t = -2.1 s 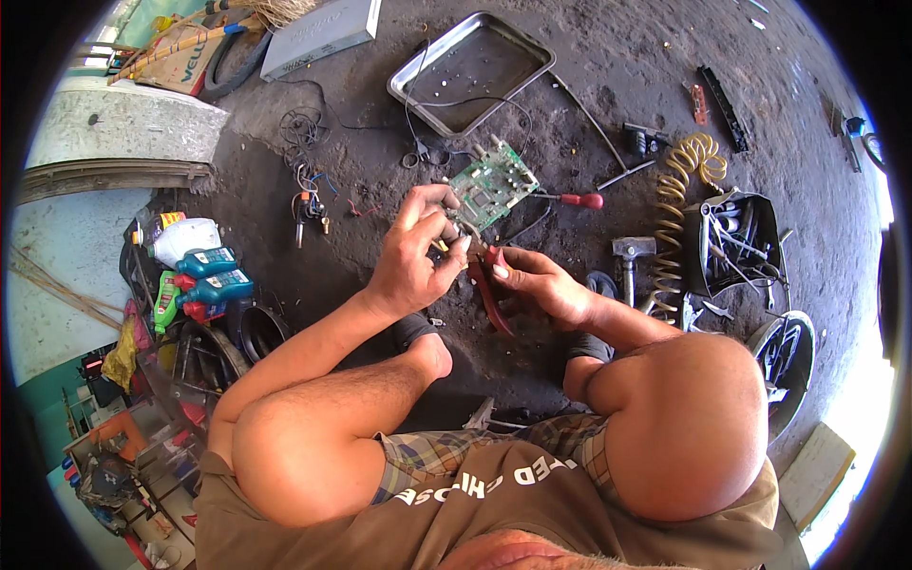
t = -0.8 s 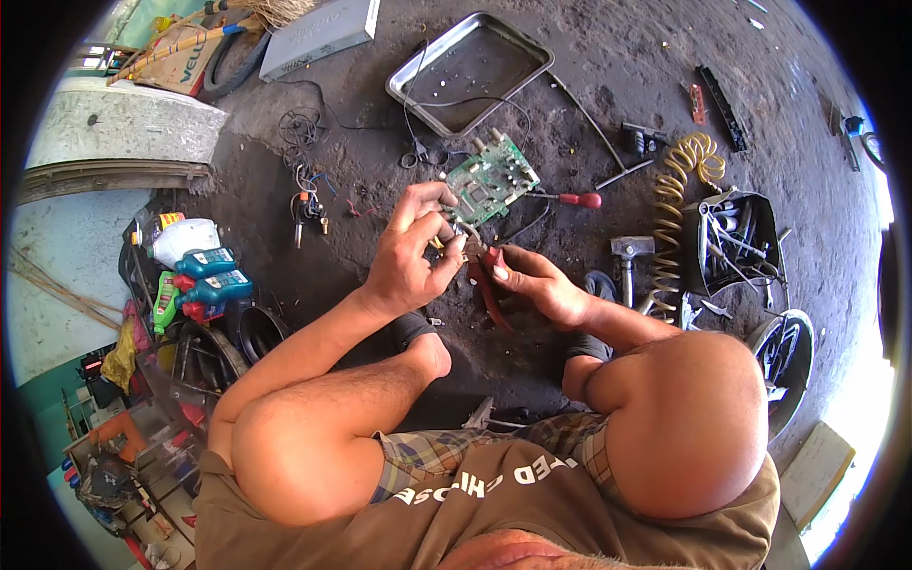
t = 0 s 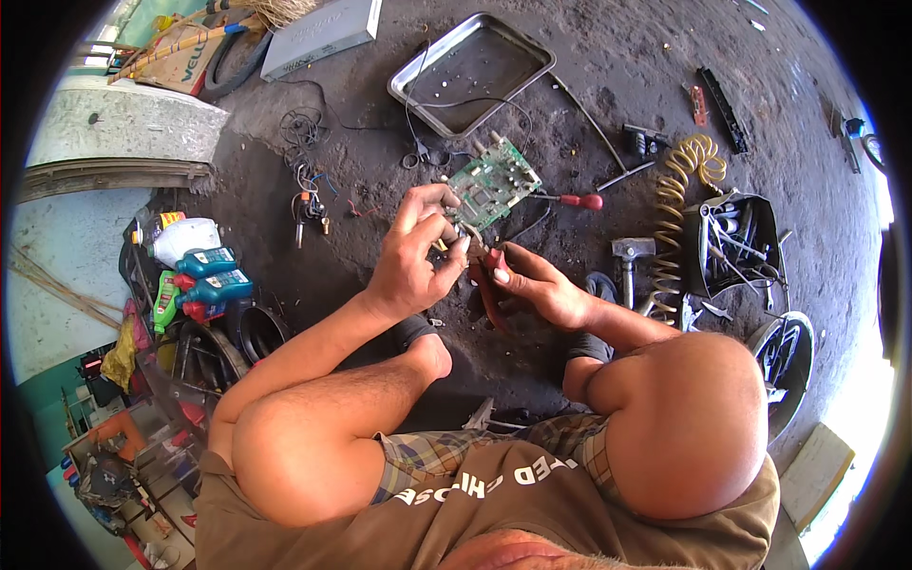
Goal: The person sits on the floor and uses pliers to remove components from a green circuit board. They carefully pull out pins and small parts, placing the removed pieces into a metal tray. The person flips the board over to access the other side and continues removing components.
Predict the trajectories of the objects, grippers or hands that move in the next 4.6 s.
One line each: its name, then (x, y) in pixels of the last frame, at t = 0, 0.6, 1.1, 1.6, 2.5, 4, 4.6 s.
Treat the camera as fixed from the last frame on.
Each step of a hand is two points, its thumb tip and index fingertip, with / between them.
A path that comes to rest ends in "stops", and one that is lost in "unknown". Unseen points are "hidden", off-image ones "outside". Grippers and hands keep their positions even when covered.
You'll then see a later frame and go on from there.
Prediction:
green circuit board: (492, 185) (491, 182) (500, 191) (493, 183) (419, 194) stops
red-handled cutting pliers: (487, 264) (487, 262) (495, 269) (495, 272) (521, 251) (535, 210) (501, 253)
tan circuit board with green underside: (446, 249) (446, 249) (446, 249) (446, 249) (478, 261) (459, 216) (459, 204)
short pale wire with connector: hidden hidden hidden hidden (458, 235) (439, 218) hidden
left hand: (463, 244)/(450, 243) (460, 241)/(448, 242) (465, 248)/(454, 248) (463, 247)/(452, 245) (438, 202)/(450, 211) (450, 217)/(448, 226) (452, 212)/(447, 221)
right hand: (498, 267)/(482, 266) (498, 265)/(482, 268) (484, 289)/(481, 299) (479, 295)/(491, 302) (505, 245)/(505, 264) (520, 240)/(522, 232) (502, 283)/(507, 271)

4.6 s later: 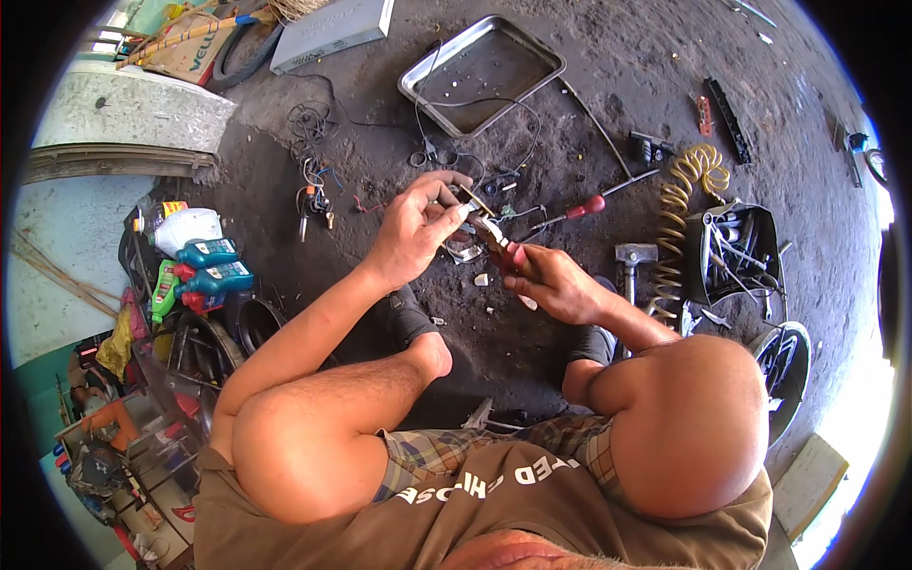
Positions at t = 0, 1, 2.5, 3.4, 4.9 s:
red-handled cutting pliers: (507, 252) (514, 249) (523, 261) (566, 223) (551, 203)
tan circuit board with green underside: (473, 199) (480, 203) (478, 208) (518, 231) (502, 207)
short pale wire with connector: hidden hidden (471, 216) (327, 187) hidden
left hand: (462, 209)/(456, 218) (479, 222)/(468, 225) (464, 216)/(462, 217) (326, 197)/(322, 177) (481, 242)/(484, 208)
right hand: (508, 281)/(513, 271) (509, 275)/(515, 275) (508, 287)/(520, 281) (549, 223)/(545, 230) (528, 225)/(522, 226)

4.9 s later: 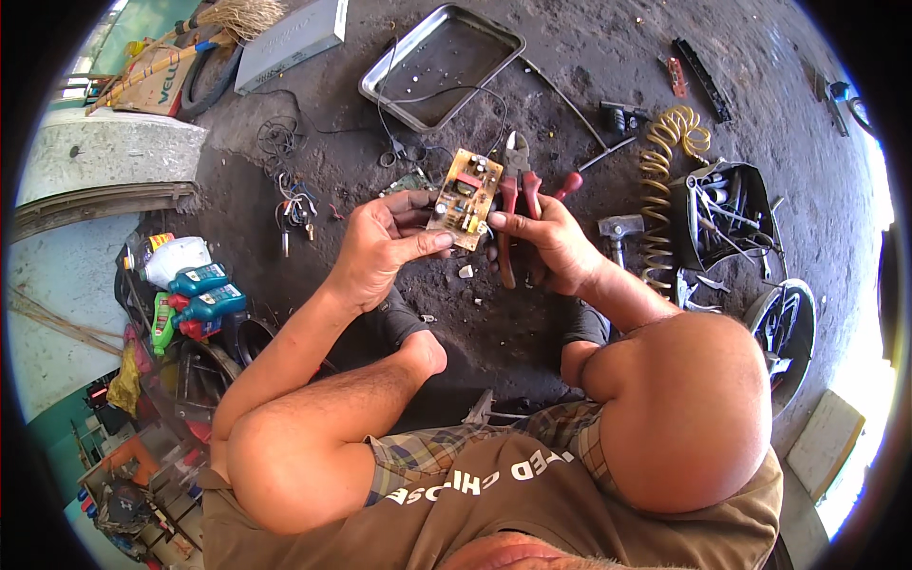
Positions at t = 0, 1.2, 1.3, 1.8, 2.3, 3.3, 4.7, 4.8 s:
red-handled cutting pliers: (517, 187) (529, 181) (526, 184) (510, 183) (506, 189) (557, 209) (543, 228) (534, 232)
tan circuit board with green underside: (466, 198) (458, 174) (460, 177) (466, 189) (475, 197) (538, 114) (524, 175) (508, 179)
left hand: (447, 237)/(448, 202) (430, 206)/(431, 189) (437, 210)/(437, 193) (457, 241)/(444, 201) (467, 248)/(458, 210) (517, 249)/(523, 235) (466, 241)/(469, 187) (484, 233)/(485, 190)
right hand: (495, 213)/(491, 215) (506, 210)/(512, 208) (502, 214)/(505, 206) (488, 215)/(486, 204) (487, 220)/(480, 213) (596, 96)/(514, 98) (550, 170)/(517, 177) (533, 174)/(503, 178)

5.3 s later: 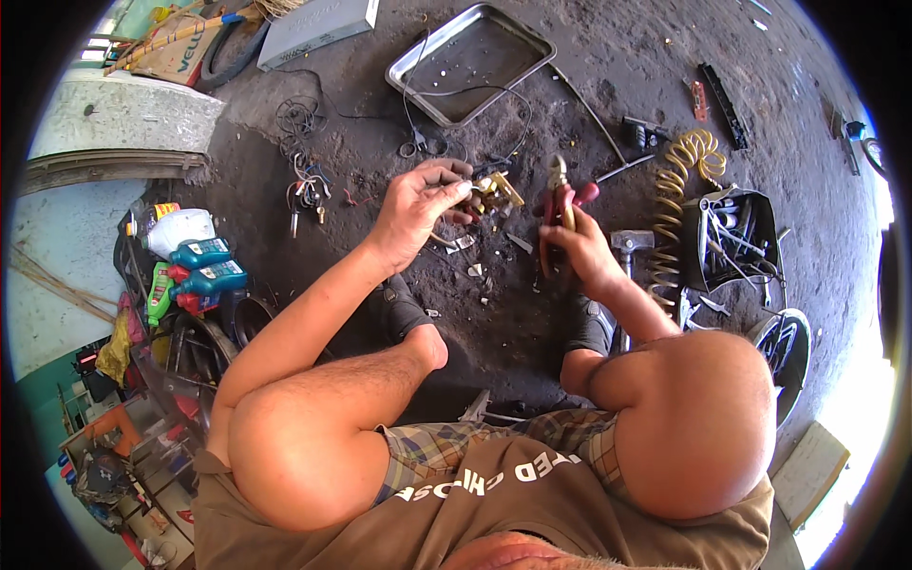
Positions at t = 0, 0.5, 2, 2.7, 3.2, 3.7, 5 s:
red-handled cutting pliers: (557, 202) (507, 226) (565, 178) (489, 282) (693, 119) (521, 174) (629, 180)
tan circuit board with green underside: (493, 192) (498, 171) (533, 203) stops
long dark cable: (405, 100) (405, 100) (405, 125) (406, 231) (541, 151) (553, 254) (191, 187)
left hand: (463, 184)/(472, 189) (461, 177)/(472, 182) (404, 136)/(419, 141) (352, 116)/(363, 125) (422, 203)/(418, 193) (534, 233)/(550, 214) (133, 141)/(126, 127)
right hand: (545, 222)/(541, 223) (512, 258)/(504, 245) (542, 194)/(558, 187) (493, 331)/(509, 301) (708, 122)/(693, 118) (514, 240)/(514, 227) (611, 181)/(612, 178)

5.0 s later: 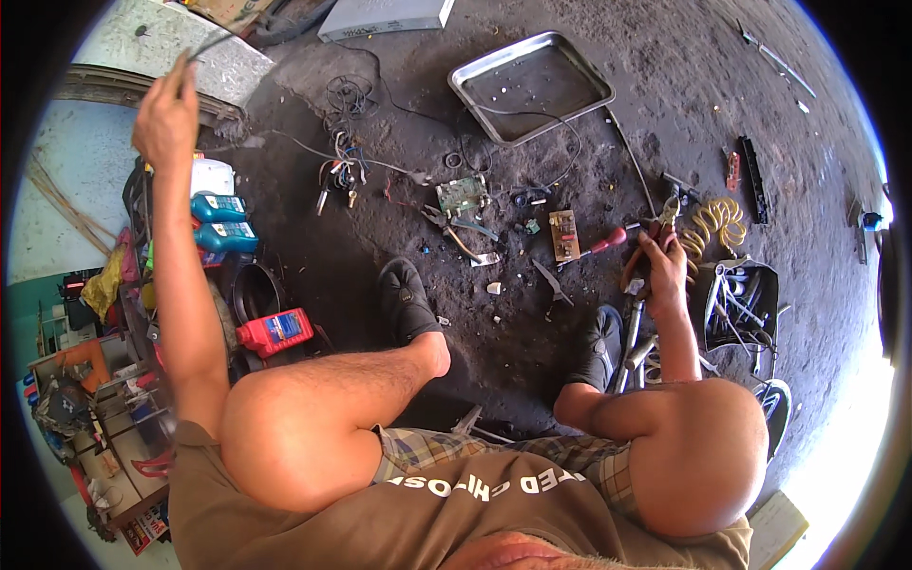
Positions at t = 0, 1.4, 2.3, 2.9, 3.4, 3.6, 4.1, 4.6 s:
green circuit board: (462, 195) (462, 195) (466, 214) (498, 352) outside hidden outside hidden
red-handled cutting pliers: (660, 235) (563, 291) (590, 287) (682, 183) (653, 241) (639, 275) (640, 279) (629, 290)
long dark cable: (235, 135) (289, 147) hidden hidden hidden hidden hidden hidden
left hand: (189, 69)/(186, 52) (436, 205)/(439, 191) (443, 219)/(438, 200) (422, 170)/(428, 138) (400, 229)/(410, 170) (385, 245)/(394, 191) (411, 230)/(428, 182) (430, 219)/(454, 169)
right hand: (644, 232)/(644, 230) (550, 301)/(555, 300) (572, 292)/(576, 291) (643, 194)/(648, 207) (607, 243)/(600, 237) (594, 306)/(573, 284) (584, 315)/(586, 304) (571, 337)/(566, 312)

